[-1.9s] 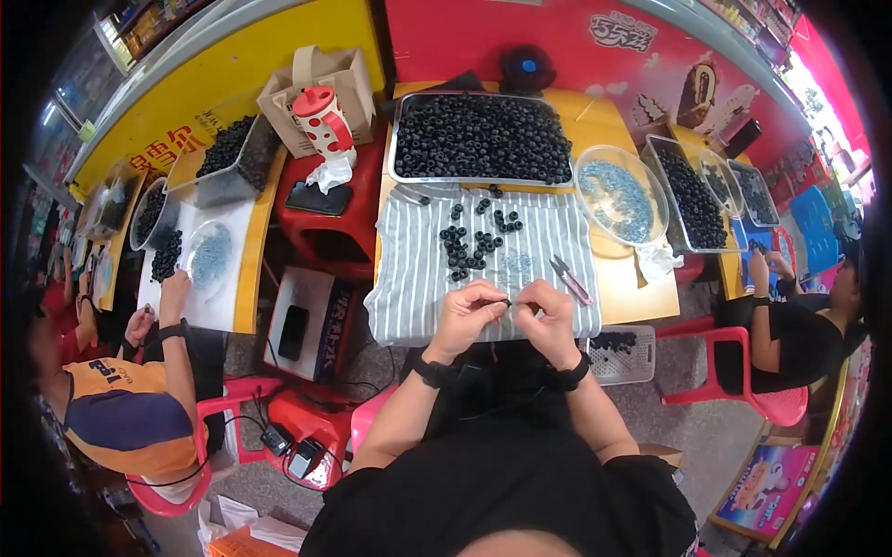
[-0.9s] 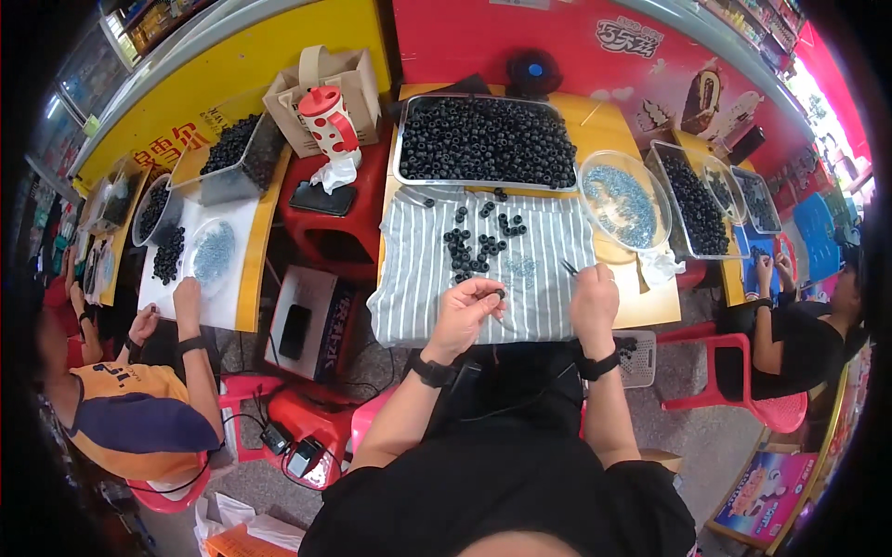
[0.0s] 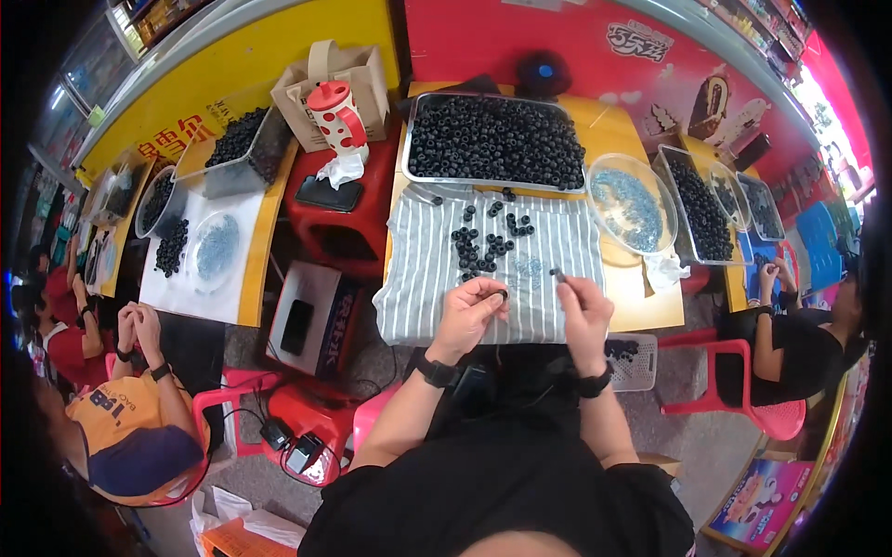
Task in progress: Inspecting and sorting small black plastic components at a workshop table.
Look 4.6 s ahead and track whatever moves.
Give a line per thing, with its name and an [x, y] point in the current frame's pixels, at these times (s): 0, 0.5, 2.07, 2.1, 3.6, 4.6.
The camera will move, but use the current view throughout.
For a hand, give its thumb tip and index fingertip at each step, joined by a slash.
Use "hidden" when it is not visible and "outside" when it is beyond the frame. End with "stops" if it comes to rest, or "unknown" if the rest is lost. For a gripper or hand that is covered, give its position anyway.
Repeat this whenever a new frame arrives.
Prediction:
pink-handled thread snips: [566, 283] [590, 278] stops
small black plastic component: [503, 294] [502, 291] [504, 293] [505, 294] [508, 299] [509, 319]
small black plastic cap: [553, 272] [564, 279] hidden hidden [515, 302] hidden
left hand: [497, 297]/[503, 286] [493, 295]/[500, 282] [496, 296]/[504, 283] [496, 296]/[504, 283] [498, 300]/[505, 288] [504, 316]/[516, 283]
right hand: [559, 289]/[560, 283] [583, 279]/[590, 273] [541, 292]/[543, 290] [541, 292]/[543, 290] [517, 309]/[522, 305] [509, 327]/[502, 311]

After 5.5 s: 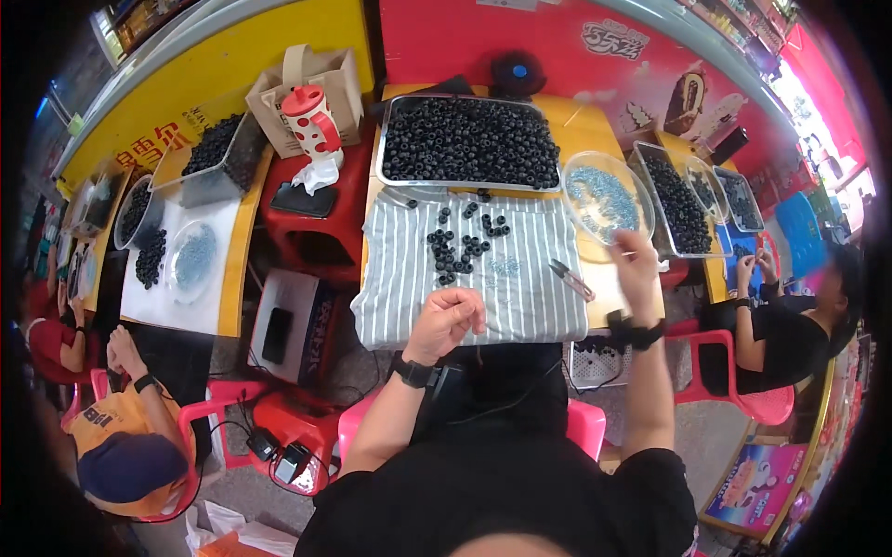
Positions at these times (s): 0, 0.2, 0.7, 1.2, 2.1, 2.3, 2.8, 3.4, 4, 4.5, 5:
small black plastic component: hidden hidden [470, 268] [481, 269] [487, 327] [489, 329] [485, 313] stops
left hand: [468, 303]/[473, 313] [456, 302]/[464, 318] [426, 294]/[443, 311] [436, 287]/[449, 303] [479, 331]/[487, 315] [481, 329]/[490, 318] [477, 316]/[487, 306] [479, 312]/[489, 301] [475, 315]/[483, 303] stops
right hand: [610, 249]/[614, 235] [510, 294]/[508, 282] [475, 276]/[478, 267] [485, 278]/[491, 270] [490, 335]/[497, 322] [513, 328]/[516, 318] [513, 306]/[515, 302] [520, 306]/[523, 303] [509, 311]/[508, 305] [492, 317]/[489, 313] [485, 316]/[487, 316]

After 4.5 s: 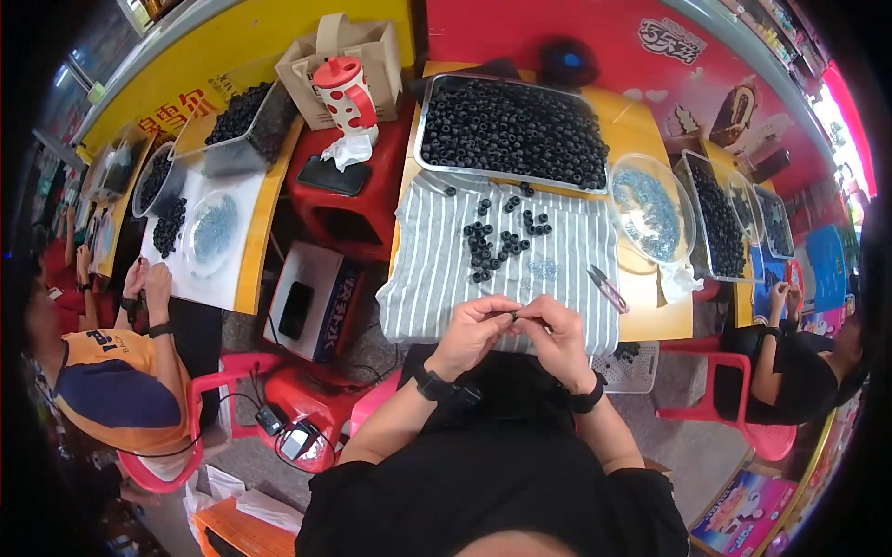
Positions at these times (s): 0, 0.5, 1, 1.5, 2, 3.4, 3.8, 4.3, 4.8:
small black plastic cap: hidden hidden hidden hidden [554, 311] [517, 321] hidden hidden hidden
right hand: [523, 321]/[521, 318] [517, 320]/[519, 321] [524, 262]/[522, 260] [499, 244]/[500, 239] [559, 320]/[563, 306] [515, 332]/[513, 315] [512, 338]/[508, 323] [506, 346]/[502, 327] [509, 336]/[510, 323]

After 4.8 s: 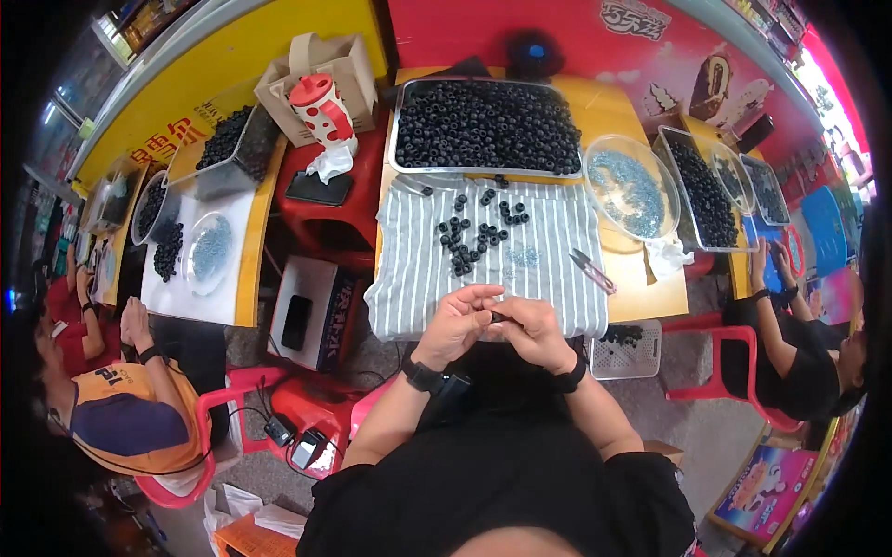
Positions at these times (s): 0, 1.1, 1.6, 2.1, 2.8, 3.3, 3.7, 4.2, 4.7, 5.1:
small black plastic cap: hidden hidden hidden hidden hidden hidden hidden [524, 287] [526, 290] [506, 303]
left hand: [488, 314]/[500, 288] [489, 310]/[500, 305] [487, 295]/[498, 284] [492, 304]/[499, 294] [487, 296]/[495, 289] stops
right hand: [493, 324]/[493, 311] [486, 259]/[478, 245] [505, 292]/[508, 283] [510, 306]/[508, 301] [539, 297]/[541, 298] [519, 282]/[520, 278] [501, 308]/[504, 303] [552, 283]/[549, 278] [525, 295]/[531, 294] [513, 309]/[515, 306]

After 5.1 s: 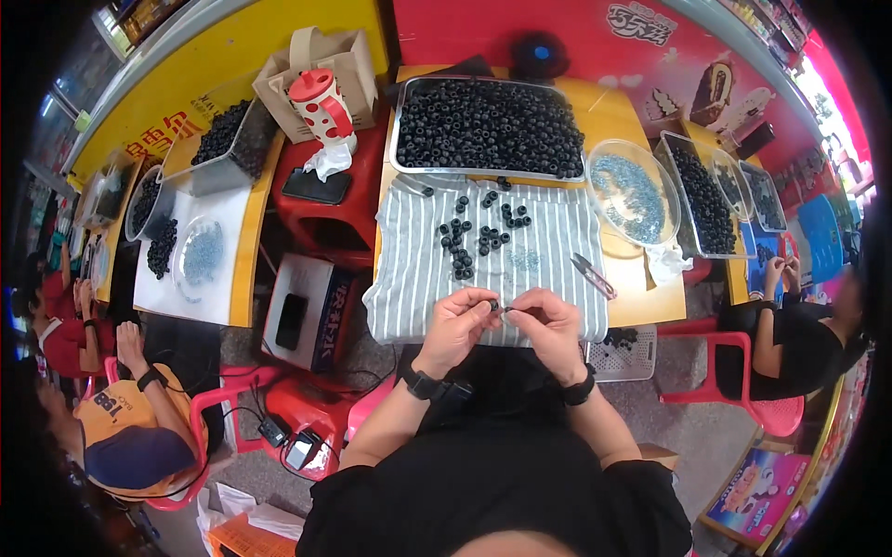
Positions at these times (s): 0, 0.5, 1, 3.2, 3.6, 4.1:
right hand: [514, 316]/[517, 312] [503, 320]/[506, 314] [493, 322]/[485, 306] [513, 286]/[517, 280] [514, 298]/[514, 295] [501, 313]/[499, 308]

